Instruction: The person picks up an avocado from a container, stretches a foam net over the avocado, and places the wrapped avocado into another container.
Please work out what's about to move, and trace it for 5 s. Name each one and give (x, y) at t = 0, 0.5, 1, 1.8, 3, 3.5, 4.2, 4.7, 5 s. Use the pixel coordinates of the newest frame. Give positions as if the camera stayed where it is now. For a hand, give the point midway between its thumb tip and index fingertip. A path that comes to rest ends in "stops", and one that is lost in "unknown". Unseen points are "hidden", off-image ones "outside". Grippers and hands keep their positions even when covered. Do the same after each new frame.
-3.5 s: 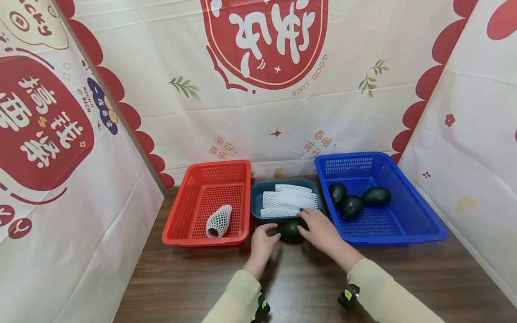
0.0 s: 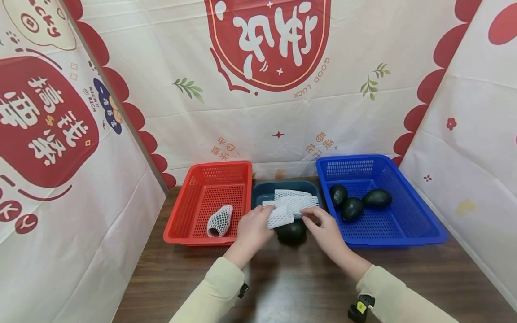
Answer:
dark green avocado: (291, 233) (292, 232) (290, 233) (301, 218) (295, 215) (287, 216) (284, 219) stops
right hand: (309, 215) (309, 223) (301, 229) (314, 212) (302, 211) (303, 211) (298, 217) stops

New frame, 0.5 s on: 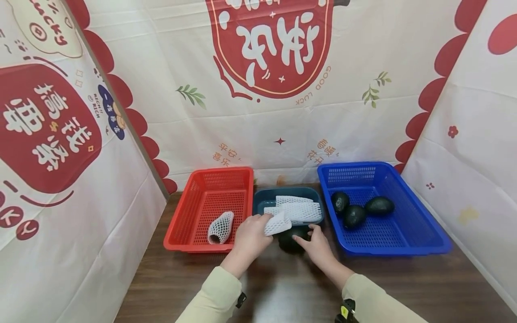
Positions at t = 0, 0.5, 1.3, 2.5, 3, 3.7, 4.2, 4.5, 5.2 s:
dark green avocado: (293, 240) (291, 241) (303, 226) (296, 223) (289, 224) (286, 227) stops
left hand: (281, 226) (281, 222) (278, 222) (282, 227) (284, 224) (287, 222) (291, 222) (292, 222) (295, 223)
right hand: (311, 230) (302, 236) (316, 219) (304, 219) (304, 218) (300, 224) (296, 225) stops

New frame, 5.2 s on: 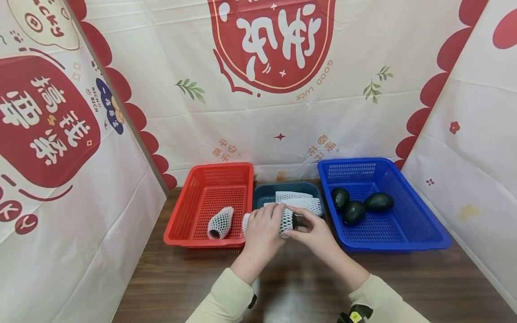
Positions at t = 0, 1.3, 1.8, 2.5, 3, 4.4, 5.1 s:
dark green avocado: (284, 222) (294, 207) (287, 211) (279, 216) (279, 215) (267, 219) (232, 216)
white foam net sleeve: (275, 223) (285, 201) (279, 205) (273, 208) (274, 207) (262, 212) (230, 210)
left hand: (295, 219) (290, 209) (289, 202) (288, 200) (290, 200) (274, 202) (238, 205)
right hand: (294, 219) (312, 213) (303, 220) (294, 222) (295, 219) (281, 227) (252, 225)

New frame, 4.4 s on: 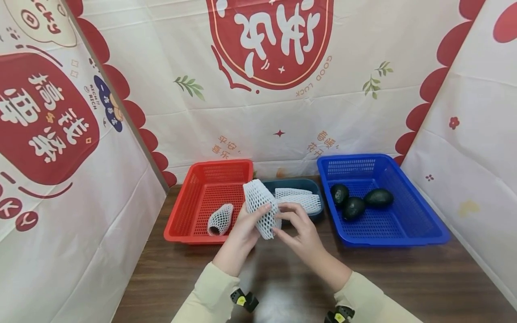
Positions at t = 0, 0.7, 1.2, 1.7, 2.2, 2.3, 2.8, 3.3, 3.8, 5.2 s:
dark green avocado: (266, 215) (231, 213) (207, 207) (207, 199) (209, 202) (209, 202) (218, 208) (219, 219) (214, 224) (211, 223)
white foam net sleeve: (262, 208) (230, 206) (208, 203) (208, 196) (211, 200) (210, 200) (220, 205) (220, 218) (215, 222) (211, 221)
left hand: (273, 198) (237, 202) (215, 203) (213, 201) (212, 207) (211, 206) (222, 209) (231, 217) (224, 221) (222, 203)
right hand: (280, 223) (252, 222) (240, 238) (241, 238) (241, 238) (241, 238) (241, 238) (241, 239) (240, 239) (254, 227)

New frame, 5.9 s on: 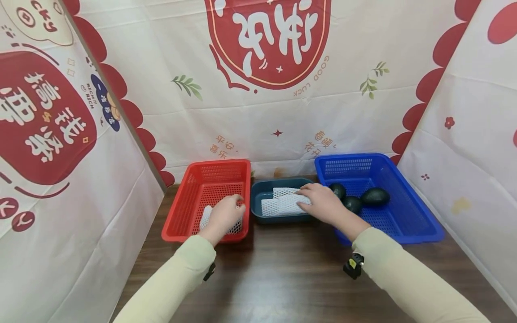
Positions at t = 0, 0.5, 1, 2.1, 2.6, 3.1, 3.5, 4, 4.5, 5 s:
dark green avocado: (353, 205) (353, 205) (348, 210) (351, 215) (354, 216) (357, 204) (344, 204) (316, 211) (295, 219) (288, 226)
left hand: (252, 202) (290, 212) (317, 224) (331, 231) (331, 230) (332, 226) (325, 215) (309, 212) (289, 218) (284, 226)
right hand: (303, 199) (339, 189) (354, 197) (359, 210) (361, 212) (357, 202) (343, 198) (322, 199) (302, 213) (299, 225)

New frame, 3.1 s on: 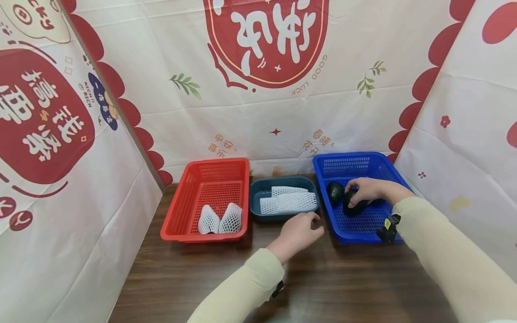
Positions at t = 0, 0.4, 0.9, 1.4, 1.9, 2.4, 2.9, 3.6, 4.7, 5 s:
dark green avocado: (355, 202) (342, 201) (315, 209) (294, 217) (287, 224) stops
left hand: (330, 223) (323, 213) (308, 210) (287, 216) (282, 224) (284, 228) (285, 228) (285, 228) (280, 232) (278, 227)
right hand: (355, 200) (341, 195) (320, 197) (300, 212) (297, 223) (304, 227) (306, 226) stops

